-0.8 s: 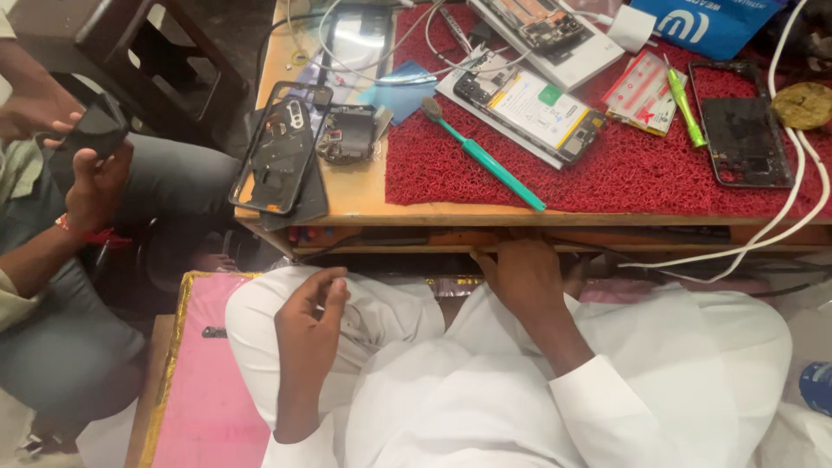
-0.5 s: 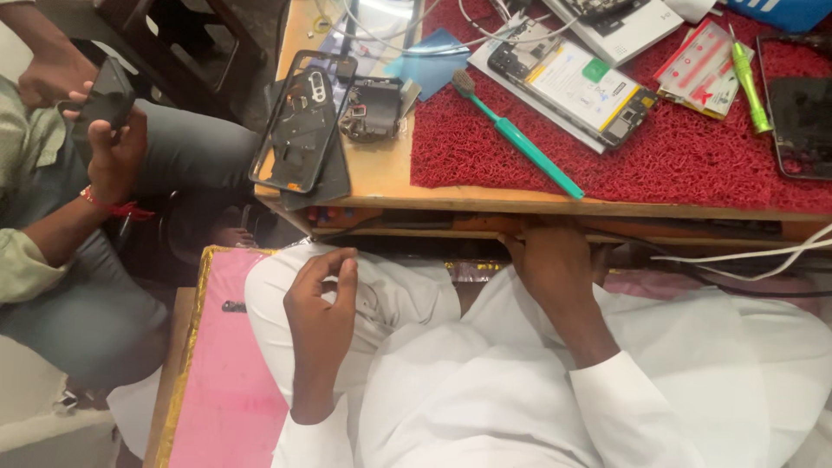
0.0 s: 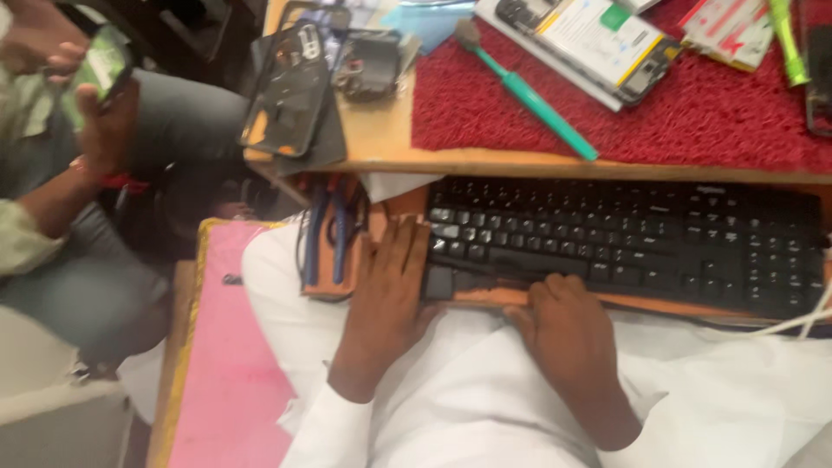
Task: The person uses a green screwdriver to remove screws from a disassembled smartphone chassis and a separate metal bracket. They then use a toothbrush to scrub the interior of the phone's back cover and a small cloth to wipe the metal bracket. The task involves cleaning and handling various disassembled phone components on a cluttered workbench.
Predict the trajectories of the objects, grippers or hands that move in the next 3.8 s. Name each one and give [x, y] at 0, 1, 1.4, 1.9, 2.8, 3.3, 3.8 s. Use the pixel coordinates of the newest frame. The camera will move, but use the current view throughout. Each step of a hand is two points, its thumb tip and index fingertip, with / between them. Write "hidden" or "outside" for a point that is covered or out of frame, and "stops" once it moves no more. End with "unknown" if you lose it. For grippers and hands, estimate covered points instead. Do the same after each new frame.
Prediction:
white paper sleeve: [398, 185] [458, 259] [464, 258] [478, 262] [517, 272] [530, 267] [472, 228]
left hand: [444, 311]/[424, 229] [420, 298]/[427, 284] [453, 300]/[452, 294] [450, 289]/[441, 267] [467, 246]/[470, 229] [451, 231]/[451, 210] [388, 217]/[385, 203]
right hand: [509, 317]/[535, 311] [712, 324]/[712, 319] [522, 295]/[513, 275] [519, 285]/[504, 265] [510, 298]/[511, 259] [554, 273]/[545, 246] [645, 249]/[648, 218]

